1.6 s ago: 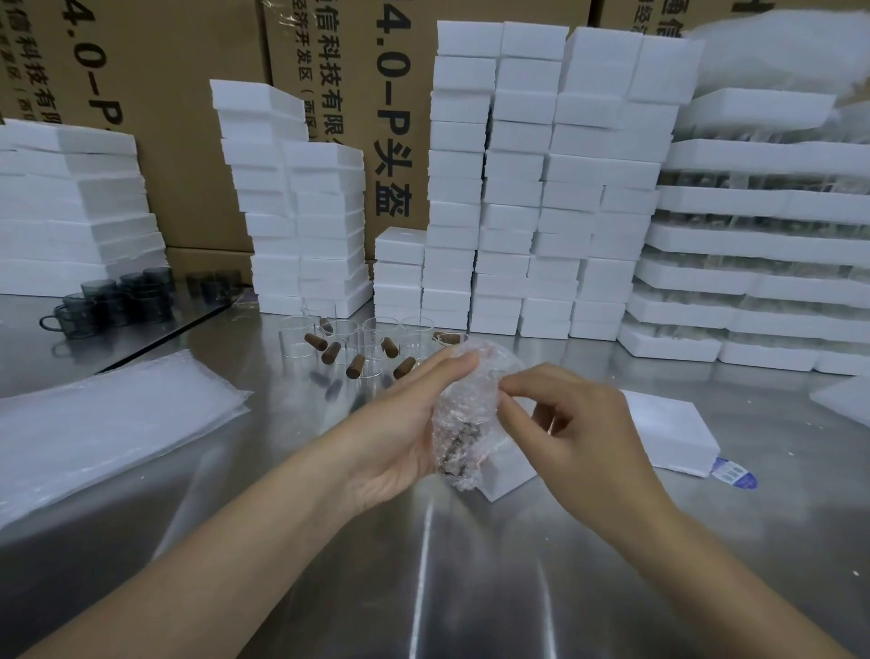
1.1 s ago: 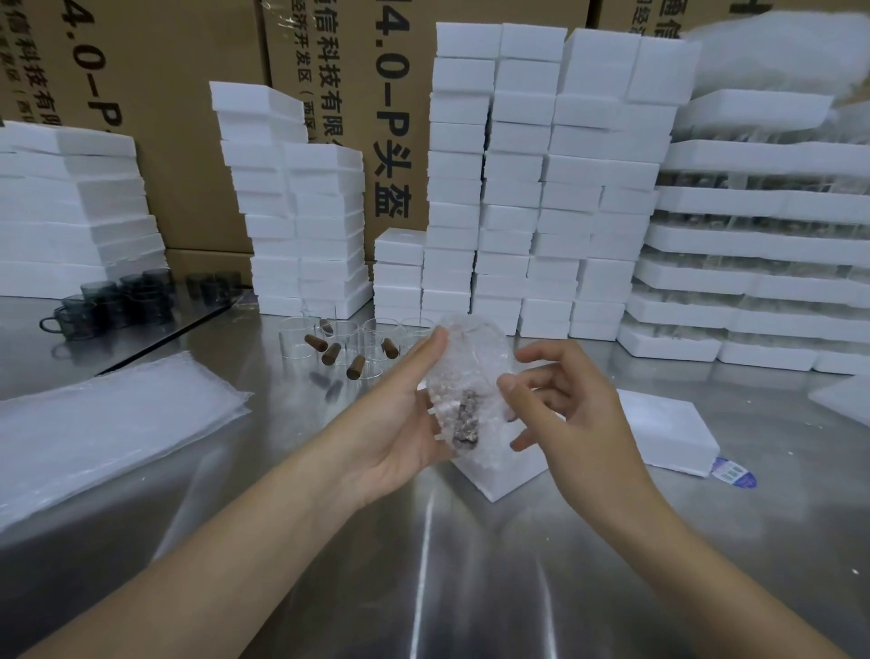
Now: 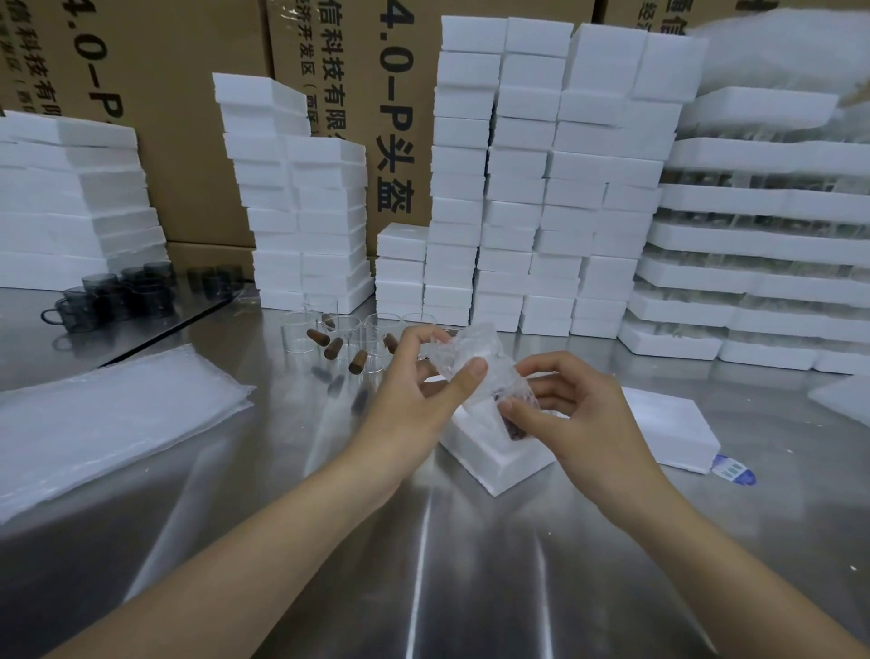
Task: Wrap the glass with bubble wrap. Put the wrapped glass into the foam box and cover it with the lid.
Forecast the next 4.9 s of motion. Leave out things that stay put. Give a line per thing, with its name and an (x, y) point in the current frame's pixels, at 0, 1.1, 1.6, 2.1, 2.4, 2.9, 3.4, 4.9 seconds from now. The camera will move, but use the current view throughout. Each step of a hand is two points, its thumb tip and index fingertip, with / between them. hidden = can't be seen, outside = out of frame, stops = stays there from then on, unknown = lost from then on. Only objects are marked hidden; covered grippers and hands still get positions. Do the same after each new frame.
bubble-wrapped glass cup: (485, 385) (521, 376) (510, 374) (509, 400) (504, 415) (497, 428) stops
white foam box base: (498, 451) (498, 451) (536, 488) (514, 482) (514, 481) (514, 479) (515, 480) (526, 468)
white foam box lid: (666, 427) (666, 427) (666, 427) (666, 427) (666, 427) (666, 427) (666, 427) (593, 301)
left hand: (482, 357)/(454, 338) (454, 425)/(452, 412) (466, 443)/(466, 426) (446, 417)/(443, 406) (445, 426)/(445, 411) (442, 406)/(455, 407) (479, 410)/(477, 391) (501, 440)/(480, 362)
right hand: (503, 402)/(515, 376) (529, 392)/(538, 365) (525, 393)/(532, 369) (530, 415)/(527, 393) (517, 433)/(507, 407) (516, 448)/(502, 426) (512, 441)/(510, 415) (588, 362)/(582, 341)

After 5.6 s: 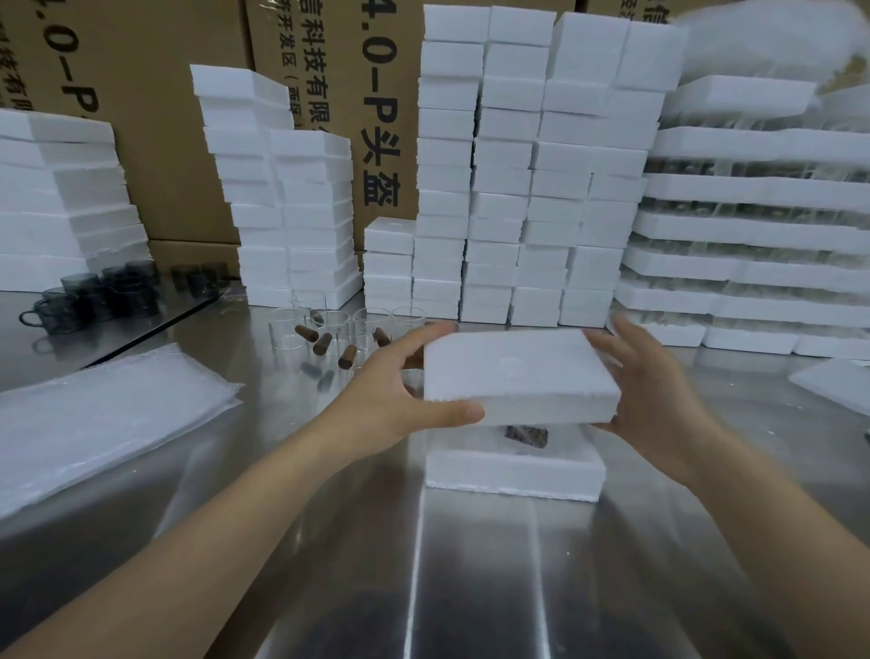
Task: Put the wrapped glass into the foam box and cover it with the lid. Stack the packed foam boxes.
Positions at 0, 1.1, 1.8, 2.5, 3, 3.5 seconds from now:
white foam box base: (514, 463) (511, 470) (514, 471) (516, 446) (488, 360) (368, 246)
white foam box lid: (519, 376) (521, 414) (524, 411) (528, 378) (511, 300) (362, 159)
left hand: (483, 418)/(461, 326) (475, 446)/(467, 356) (467, 465)/(470, 360) (470, 448)/(467, 330) (487, 358)/(443, 326) (347, 194)/(352, 209)
right hand: (604, 319)/(560, 339) (554, 378)/(551, 390) (552, 376)/(550, 385) (569, 370)/(542, 381) (508, 365)/(534, 355) (496, 406)/(523, 367)

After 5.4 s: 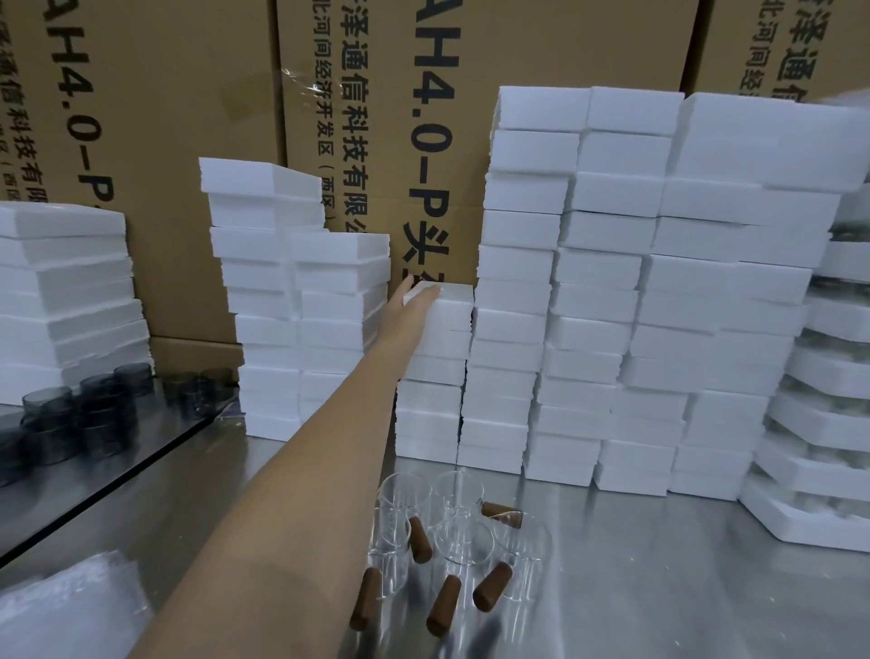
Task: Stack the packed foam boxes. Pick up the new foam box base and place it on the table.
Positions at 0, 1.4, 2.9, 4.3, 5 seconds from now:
white foam box base: (340, 247) (340, 247) hidden outside outside
white foam box lid: (340, 277) (340, 277) hidden outside outside

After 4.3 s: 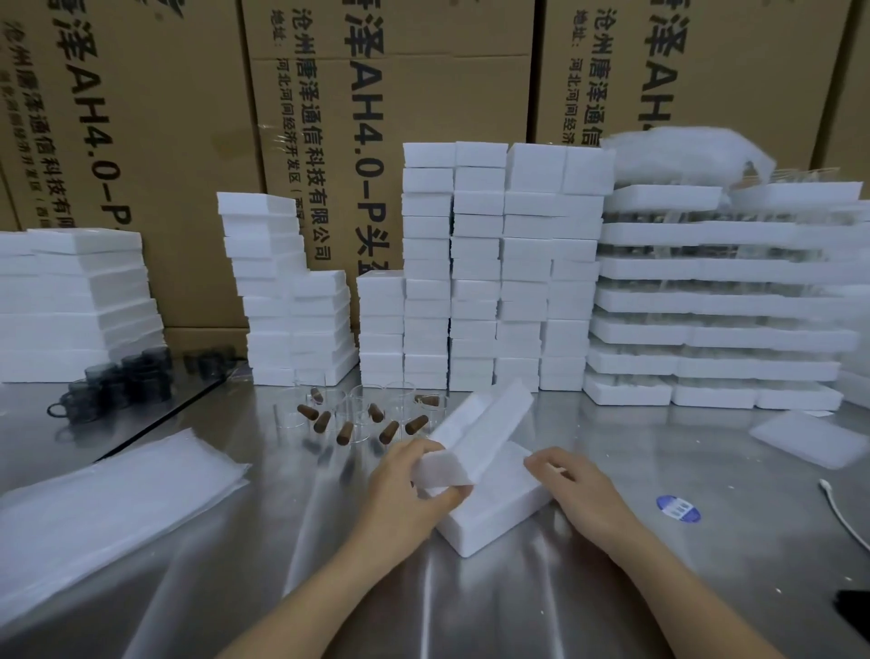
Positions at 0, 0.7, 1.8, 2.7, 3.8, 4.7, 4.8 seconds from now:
white foam box base: (476, 435) (499, 460) (478, 477) (500, 513) (562, 501) stops
white foam box lid: (498, 500) (541, 482) (599, 452) (593, 460) stops
clear bubble wrap sheet: hidden hidden hidden (107, 511) (373, 493) (371, 515) (371, 515)
left hand: (467, 483)/(449, 456) (482, 503)/(456, 418) (469, 504)/(461, 488) (212, 473)/(189, 477) (464, 511)/(456, 513) (356, 450)/(354, 420) (356, 451)/(350, 421)
right hand: (530, 458)/(524, 468) (590, 444)/(586, 424) (595, 460)/(610, 471) (506, 504)/(498, 500) (558, 489)/(545, 483) stops

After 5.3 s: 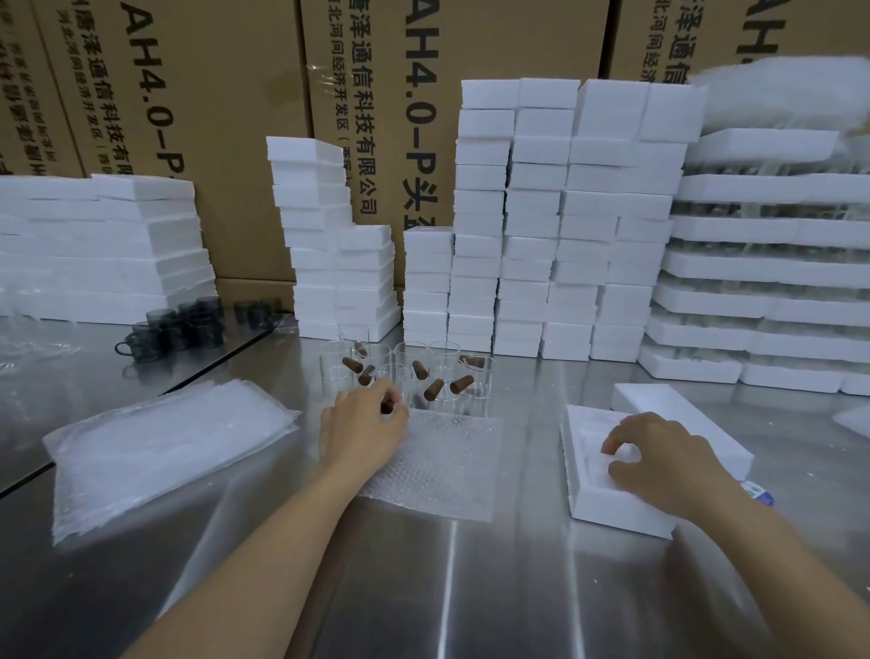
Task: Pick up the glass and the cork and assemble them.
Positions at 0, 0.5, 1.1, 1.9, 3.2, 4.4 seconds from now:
glass cup with wooden handle: (391, 379) (397, 391) (453, 367) (494, 318) (529, 349) (516, 387)
left hand: (401, 400)/(401, 401) (372, 375)/(382, 378) (470, 408)/(467, 400) (505, 386)/(491, 362) (537, 402)/(498, 347) (527, 418)/(497, 344)
right hand: (610, 462)/(601, 456) (607, 459)/(600, 455) (607, 457)/(600, 453) (613, 417)/(598, 408) (545, 381)/(526, 391) (524, 418)/(535, 355)

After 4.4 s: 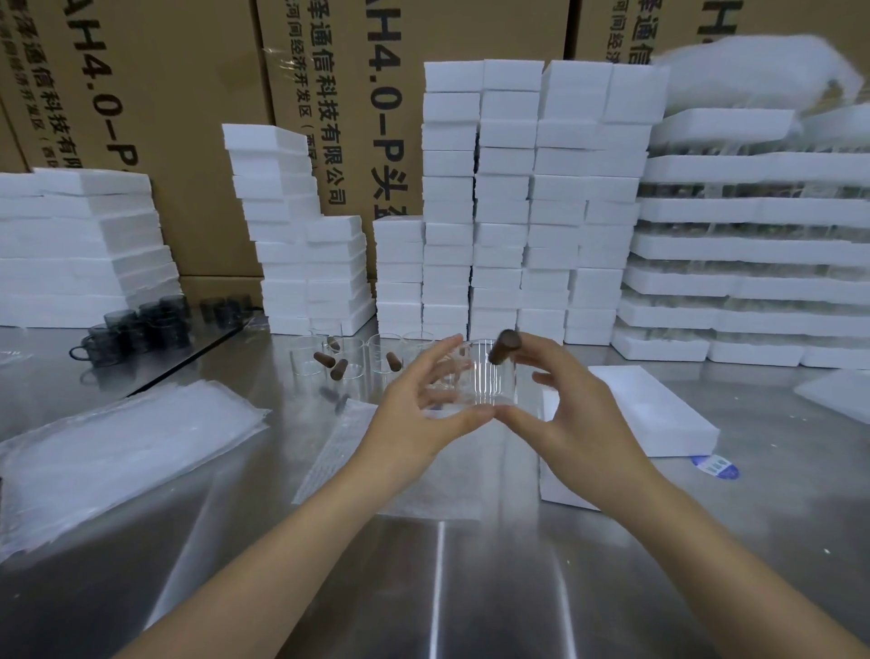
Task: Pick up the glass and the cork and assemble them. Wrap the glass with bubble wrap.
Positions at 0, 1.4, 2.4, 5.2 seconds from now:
clear bubble wrap sheet: (394, 462) (394, 462) (452, 418) (494, 402)
glass cup with wooden handle: (483, 374) (449, 376) (470, 400) (474, 405)
left hand: (496, 404)/(464, 331) (475, 373)/(480, 369) (447, 378)/(447, 388) (460, 364)/(441, 347)
right hand: (493, 404)/(502, 341) (505, 383)/(480, 408) (506, 408)/(501, 428) (497, 431)/(486, 433)

